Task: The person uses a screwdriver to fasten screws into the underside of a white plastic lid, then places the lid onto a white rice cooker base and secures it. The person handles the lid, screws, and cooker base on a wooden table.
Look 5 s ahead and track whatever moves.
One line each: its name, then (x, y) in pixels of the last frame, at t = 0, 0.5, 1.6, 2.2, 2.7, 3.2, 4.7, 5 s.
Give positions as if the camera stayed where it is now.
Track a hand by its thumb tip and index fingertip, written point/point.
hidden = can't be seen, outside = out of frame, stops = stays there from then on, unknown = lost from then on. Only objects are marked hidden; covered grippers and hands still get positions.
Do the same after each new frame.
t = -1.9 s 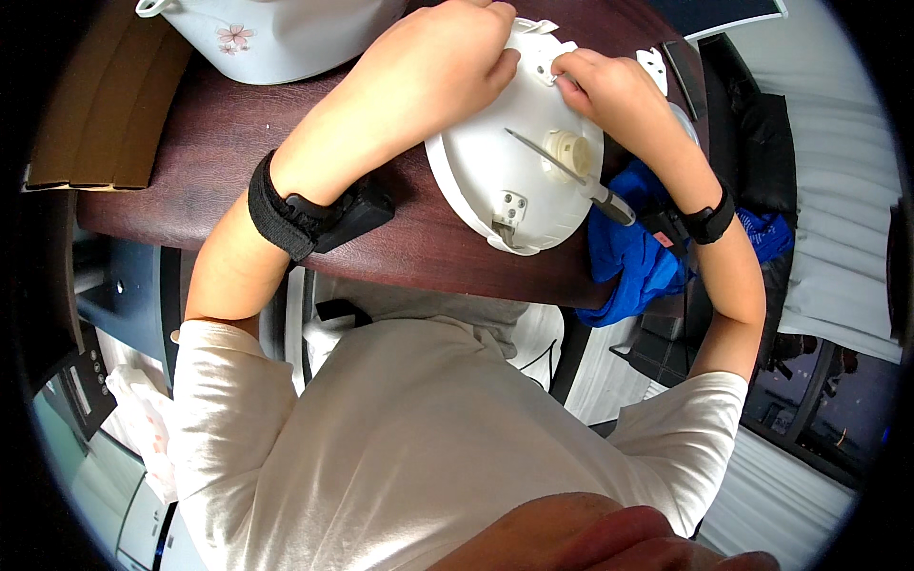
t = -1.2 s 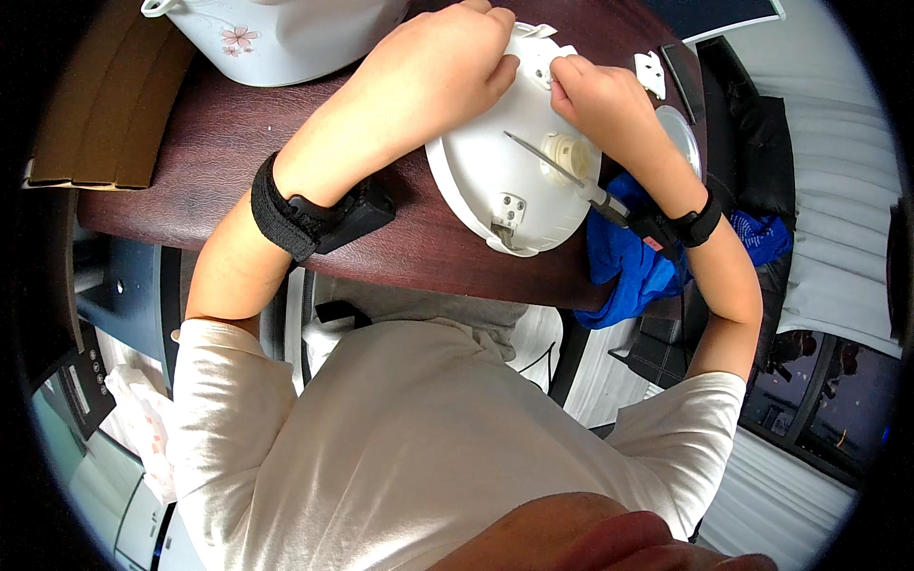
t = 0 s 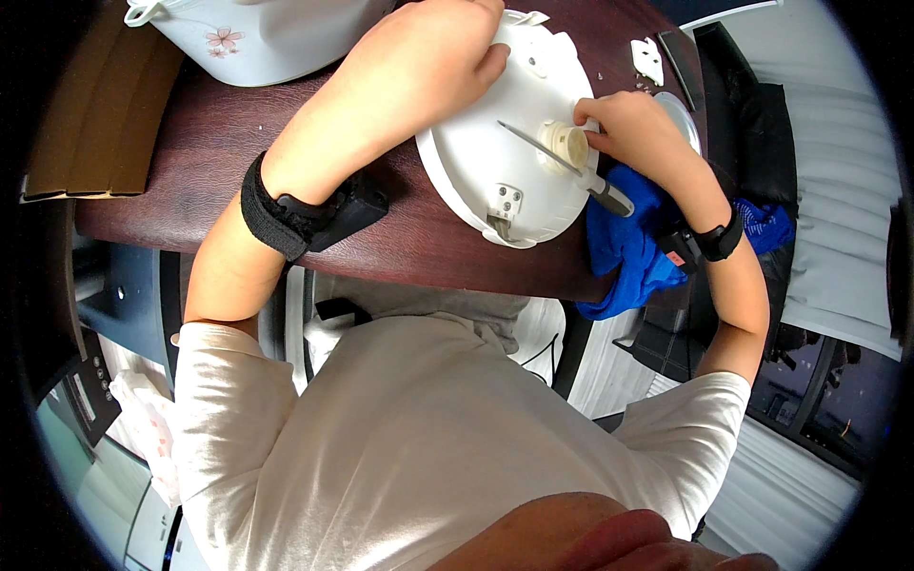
right hand: (593, 131)/(586, 119) (559, 73)/(558, 77) (542, 67)/(544, 81) (555, 64)/(556, 87) (553, 76)/(553, 63) (556, 71)/(560, 60) (552, 76)/(555, 67) (547, 74)/(551, 64)

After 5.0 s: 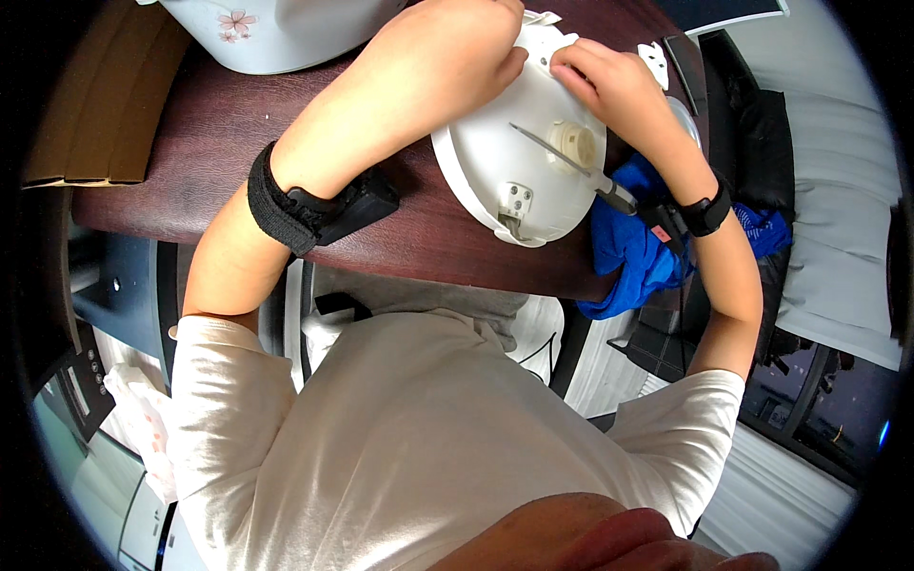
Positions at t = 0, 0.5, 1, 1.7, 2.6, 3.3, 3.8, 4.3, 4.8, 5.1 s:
white plastic lid: (520, 134) (520, 136) (517, 142) (521, 125) (579, 82) (586, 90) (589, 93) (570, 85) (582, 91) (587, 94)
gray and white screwdriver: (587, 171) (587, 171) (587, 171) (598, 178) (710, 144) (757, 148) (773, 141) (715, 135) (707, 177) (721, 165)
left hand: (528, 48)/(524, 13) (527, 47)/(525, 11) (527, 55)/(525, 18) (498, 31)/(492, 31) (546, 0)/outside (563, 7)/outside (560, 15)/outside (552, 9)/outside (552, 14)/outside (559, 15)/outside
right hand: (556, 73)/(561, 64) (560, 75)/(562, 65) (576, 84)/(587, 77) (621, 206)/(625, 186) (706, 181)/(728, 155) (759, 177)/(772, 147) (784, 169)/(793, 132) (711, 167)/(727, 136) (700, 192)/(670, 218) (713, 196)/(730, 165)

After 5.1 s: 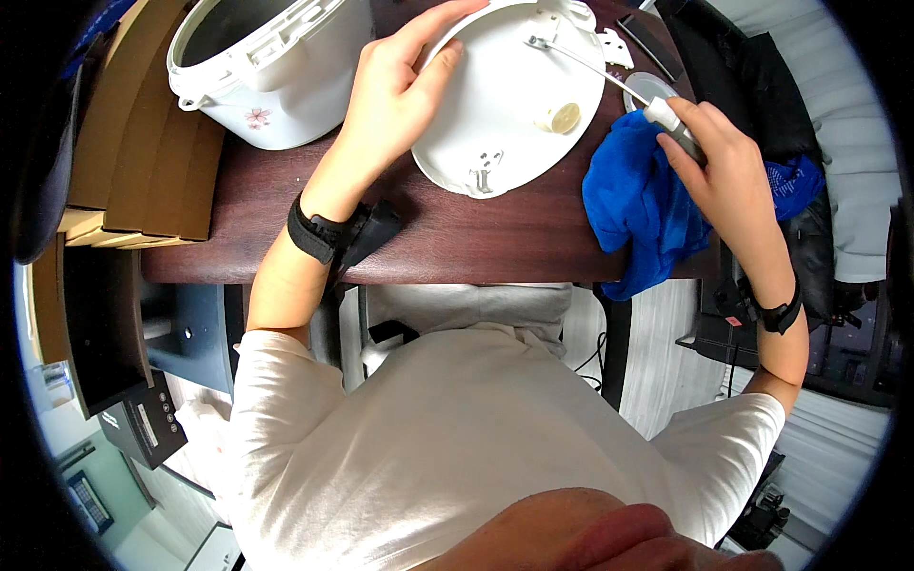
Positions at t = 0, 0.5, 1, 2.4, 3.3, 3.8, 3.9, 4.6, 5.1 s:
white plastic lid: (508, 96) (508, 95) (507, 95) (510, 94) (511, 90) (513, 92) (514, 101) (588, 150) (523, 143)
gray and white screwdriver: (644, 103) (640, 98) (636, 99) (641, 107) (604, 129) (646, 106) (652, 111) (686, 141) (618, 109)
left hand: (462, 47)/(484, 3) (459, 47)/(483, 2) (454, 44)/(472, 5) (458, 47)/(475, 9) (462, 47)/(476, 6) (480, 64)/(484, 17) (503, 105)/(502, 37) (531, 222)/(566, 143) (505, 107)/(526, 60)
right hand: (668, 138)/(671, 103) (667, 134)/(665, 95) (661, 137)/(663, 98) (666, 142)/(669, 105) (606, 158)/(601, 166) (655, 132)/(666, 108) (659, 134)/(668, 110) (673, 150)/(678, 123) (626, 131)/(625, 107)

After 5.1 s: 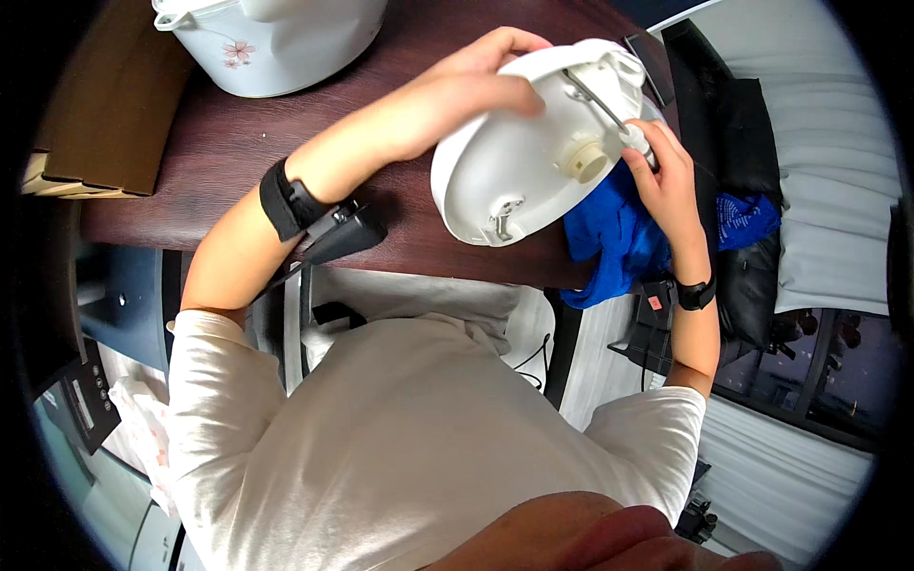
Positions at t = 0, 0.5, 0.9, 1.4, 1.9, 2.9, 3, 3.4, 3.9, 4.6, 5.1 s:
white plastic lid: (536, 143) (493, 166) (493, 167) (490, 174) (496, 166) stops
gray and white screwdriver: (621, 127) (575, 139) (611, 135) (627, 119) (617, 144) (634, 142) (633, 143) (607, 169) (636, 159) (637, 150) (621, 171)
left hand: (532, 103)/(557, 58) (499, 67)/(513, 94) (485, 69)/(481, 89) (483, 72)/(491, 94) (509, 70)/(524, 102) (496, 82)/(510, 109) (497, 82)/(512, 104) (504, 72)/(518, 95) (508, 85)/(533, 90) (502, 97)/(527, 89) (503, 96)/(535, 79)
right hand: (624, 150)/(628, 126) (584, 160)/(584, 142) (622, 154)/(626, 133) (644, 137)/(642, 114) (625, 160)/(630, 158) (643, 164)/(651, 138) (640, 165)/(647, 142) (628, 165)/(608, 215) (645, 182)/(651, 162) (647, 176)/(657, 148) (631, 185)/(635, 223)

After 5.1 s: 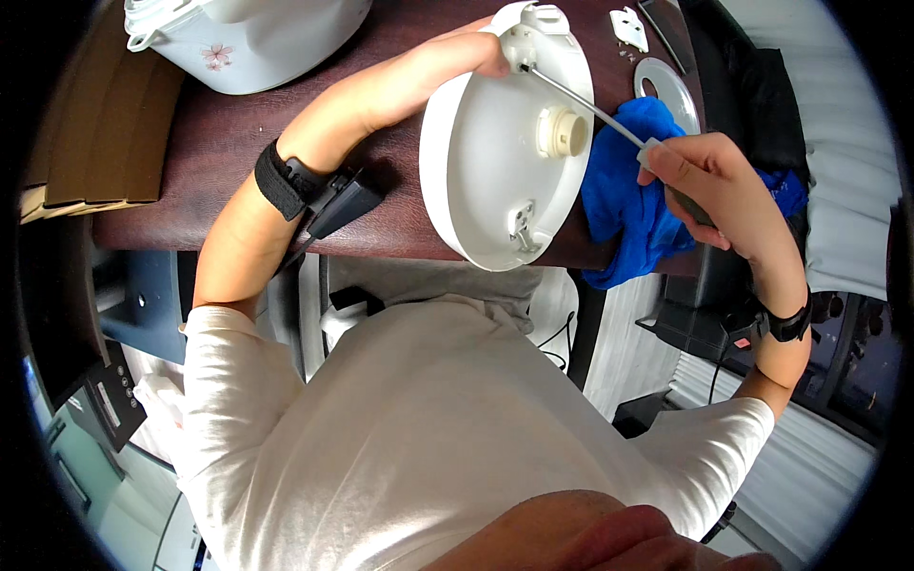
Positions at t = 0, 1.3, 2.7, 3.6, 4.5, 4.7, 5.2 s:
white plastic lid: (507, 138) (518, 148) (517, 149) (518, 149) (523, 149) stops
gray and white screwdriver: (638, 143) (662, 124) (634, 119) (622, 133) (676, 130) (670, 130) (690, 106)
left hand: (499, 65)/(538, 46) (504, 94)/(540, 65) (503, 107)/(548, 36) (500, 106)/(554, 34) (505, 114)/(557, 55) stops
right hand: (649, 158)/(656, 200) (671, 145)/(678, 126) (627, 123)/(653, 144) (611, 135)/(637, 171) (668, 135)/(703, 151) (659, 135)/(695, 148) (682, 108)/(729, 104)

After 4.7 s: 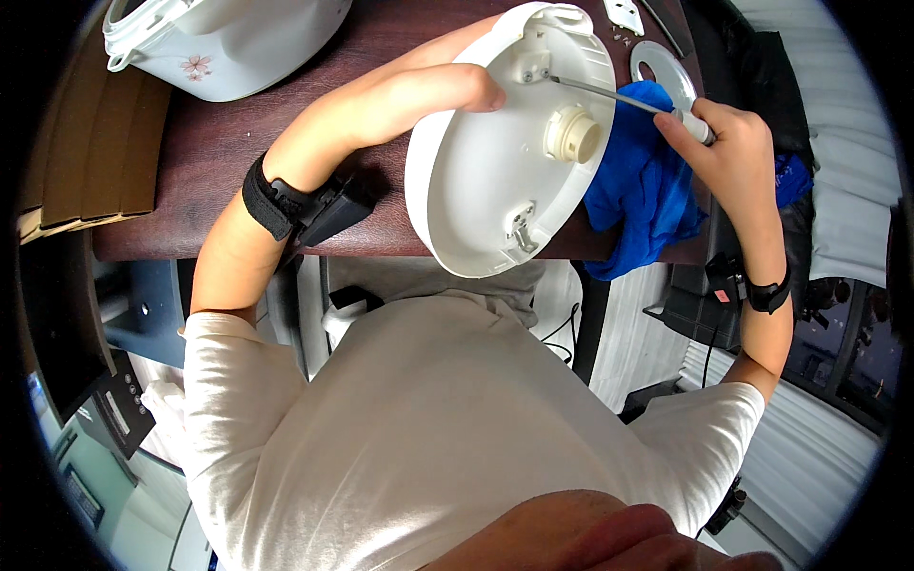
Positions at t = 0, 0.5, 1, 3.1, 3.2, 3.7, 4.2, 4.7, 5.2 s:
gray and white screwdriver: (668, 114) (687, 88) (680, 78) (682, 105) (678, 100) (626, 154) (668, 125) (673, 112) (637, 138)
left hand: (484, 106)/(540, 44) (490, 108)/(543, 42) (491, 99)/(538, 35) (492, 109)/(545, 39) (491, 105)/(543, 39) (470, 89)/(510, 38) (491, 104)/(530, 38) (476, 103)/(518, 37) (484, 98)/(519, 30)
right hand: (656, 120)/(696, 133) (679, 90)/(728, 85) (673, 84)/(719, 73) (667, 114)/(713, 109) (663, 109)/(712, 109) (636, 156)/(670, 223) (664, 136)/(700, 137) (665, 124)/(708, 130) (632, 132)/(678, 195)

